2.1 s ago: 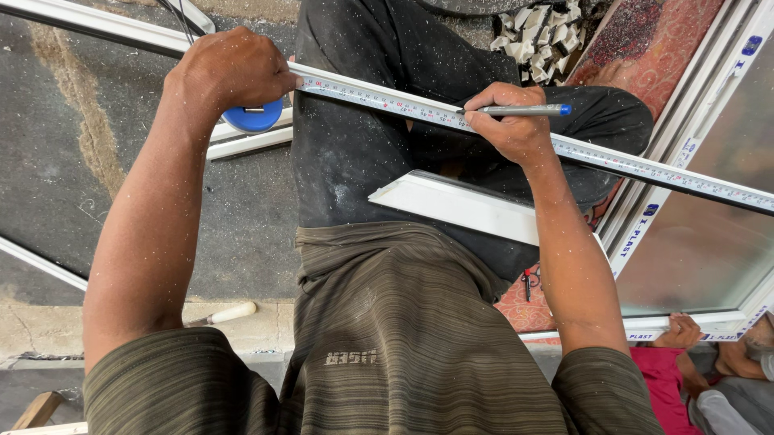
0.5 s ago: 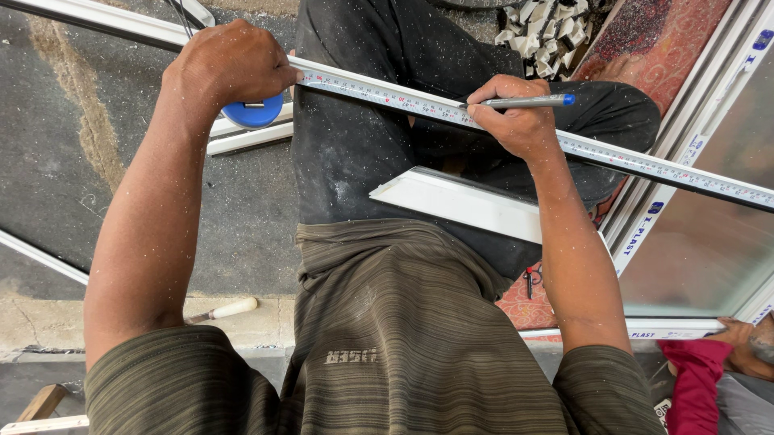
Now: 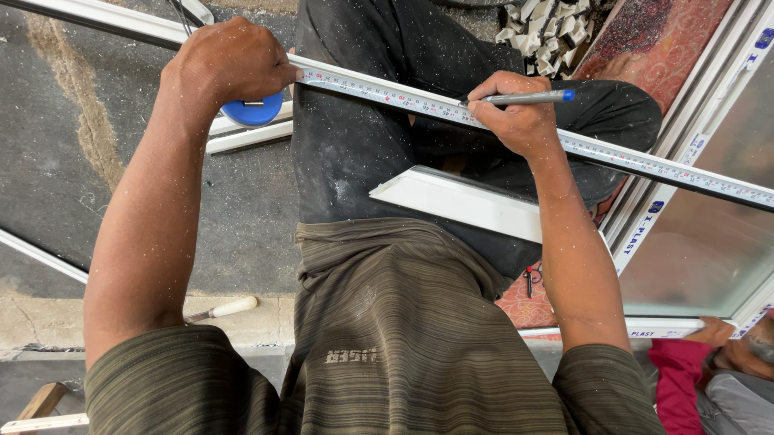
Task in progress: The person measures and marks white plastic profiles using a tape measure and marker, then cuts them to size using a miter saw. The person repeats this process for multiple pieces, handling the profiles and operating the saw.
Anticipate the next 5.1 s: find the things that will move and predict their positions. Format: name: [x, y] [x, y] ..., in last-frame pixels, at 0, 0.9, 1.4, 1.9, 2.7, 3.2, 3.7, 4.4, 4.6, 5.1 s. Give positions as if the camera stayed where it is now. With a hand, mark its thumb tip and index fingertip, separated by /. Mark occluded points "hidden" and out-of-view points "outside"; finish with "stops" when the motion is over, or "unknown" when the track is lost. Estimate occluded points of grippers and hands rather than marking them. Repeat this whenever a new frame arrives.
long thin white plastic profile: [387, 89] [534, 114] outside outside outside outside outside [564, 132] [527, 118] [477, 107]
blue tape measure: [253, 105] [247, 89] [208, 128] [422, 196] [457, 263] [565, 323] [604, 342] [561, 250] stops
grey marker with blue end: [520, 98] [594, 161] outside outside [552, 286] [573, 333] [609, 393] [551, 279] [642, 325] [529, 127]
left hand: [290, 72]/[275, 64] [299, 61]/[274, 66] [276, 102]/[264, 116] [486, 174]/[456, 175] [504, 244]/[474, 240] [580, 318]/[583, 265] [560, 296]/[592, 262] [447, 117]/[440, 112] [448, 117]/[438, 100] [434, 99]/[430, 99]
right hand: [474, 103]/[475, 100] [574, 154]/[588, 132] outside outside [554, 263]/[571, 269] [553, 301]/[567, 290] [594, 349]/[601, 347] [559, 265]/[559, 260] [664, 310]/[651, 285] [483, 115]/[486, 109]

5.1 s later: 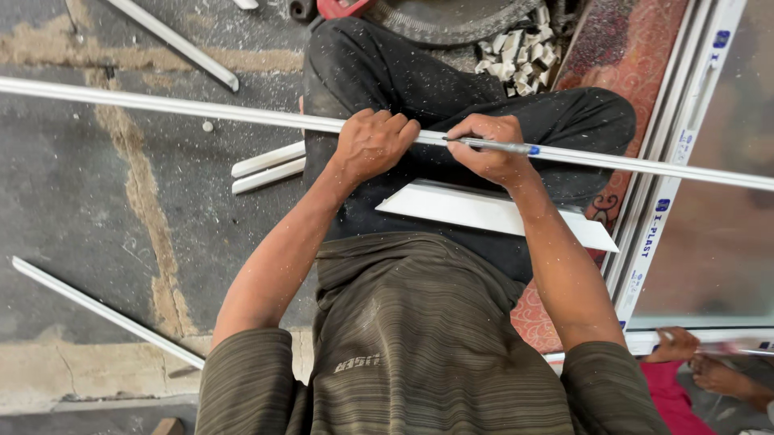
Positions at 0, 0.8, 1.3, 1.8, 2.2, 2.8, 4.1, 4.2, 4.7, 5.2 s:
long thin white plastic profile: [423, 137] [416, 132] [419, 132] [499, 143] [527, 146] [518, 143] [514, 130] stops
grey marker with blue end: [492, 145] [483, 151] [484, 151] [595, 192] [600, 284] hidden hidden hidden hidden hidden
left hand: [408, 131]/[404, 132] [411, 130]/[407, 127] [412, 129]/[407, 128] [408, 136]/[409, 128] [406, 132]/[396, 122] [397, 129]/[388, 123] [361, 128]/[347, 119] stops
right hand: [450, 140]/[452, 135] [446, 142]/[454, 144] [447, 143]/[455, 145] [557, 161]/[564, 161] [617, 264]/[618, 255] [567, 253]/[573, 248] [572, 233]/[577, 209] [571, 235]/[574, 212] [571, 240]/[576, 213] [573, 236]/[597, 216]

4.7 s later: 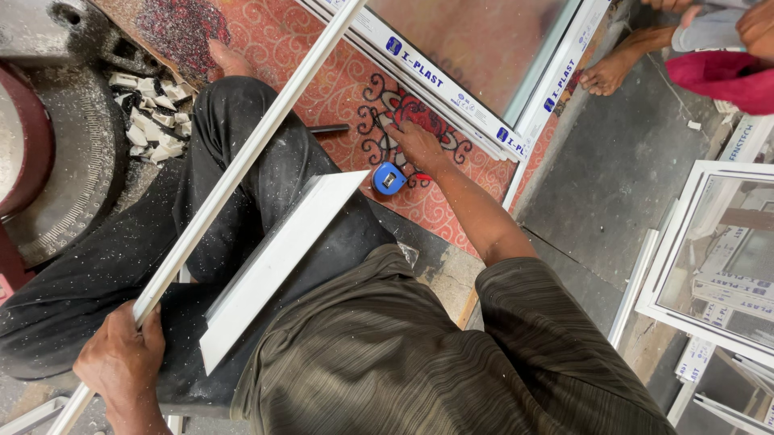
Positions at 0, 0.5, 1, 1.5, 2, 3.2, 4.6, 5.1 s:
right hand: [411, 146]/[387, 129] [402, 147]/[394, 118] [449, 153]/[449, 136] [456, 168]/[460, 150] [448, 166]/[447, 157] [428, 159]/[423, 150] [427, 162]/[422, 154] [426, 166]/[422, 159]

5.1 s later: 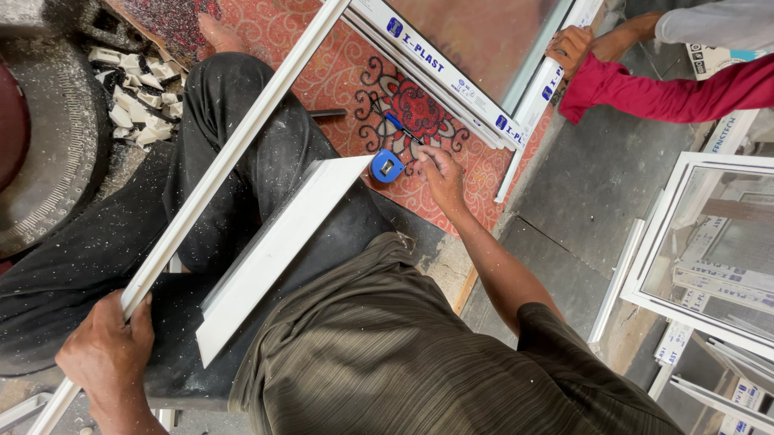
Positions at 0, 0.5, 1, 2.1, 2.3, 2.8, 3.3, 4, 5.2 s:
long thin white plastic profile: [210, 181] [214, 181] [209, 178] [203, 168] [204, 168] [206, 169] [206, 167] [207, 169] [204, 174]
right hand: [423, 157]/[420, 150] [425, 153]/[421, 146] [523, 111]/[537, 98] [528, 115]/[546, 97] [526, 119]/[545, 98] [534, 121]/[540, 103] [547, 122]/[537, 116] [547, 126]/[537, 122] [545, 129]/[532, 124]

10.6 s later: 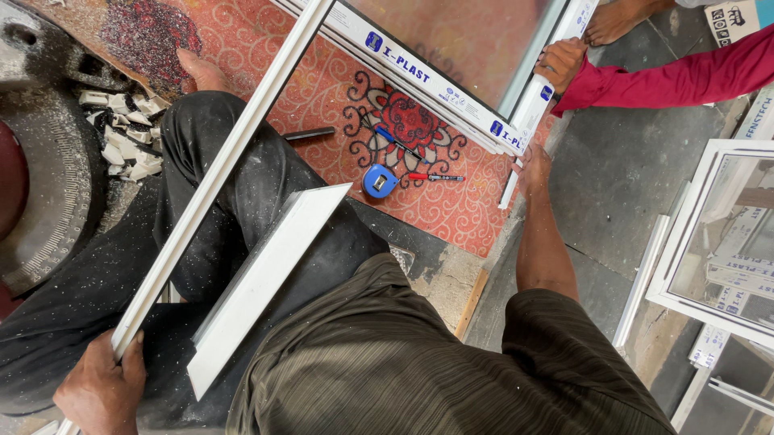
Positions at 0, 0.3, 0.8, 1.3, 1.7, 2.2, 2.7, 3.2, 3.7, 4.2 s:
long thin white plastic profile: [197, 210] [198, 209] [199, 210] [200, 210] [206, 203] [218, 214] [167, 292] [182, 282] [184, 289] [203, 304]
short wide white profile with mitred ends: [260, 282] [260, 282] [260, 282] [260, 282] [260, 282] [260, 282] [260, 282] [260, 282] [265, 265] [275, 239]
left hand: [136, 339]/[118, 349] [135, 339]/[117, 349] [136, 339]/[119, 350] [139, 339]/[122, 348] [145, 334]/[125, 343] [161, 313]/[145, 320] [163, 307]/[148, 317] [177, 308]/[149, 304] [188, 314]/[160, 296] [200, 331]/[185, 307]
right hand: [535, 139]/[522, 136] [536, 139]/[523, 136] [535, 139]/[522, 136] [536, 135]/[525, 132] [534, 129]/[533, 125] [397, 140]/[406, 96] [245, 202]/[229, 192] [249, 189]/[235, 182] [323, 230]/[289, 206] [326, 195]/[293, 165]

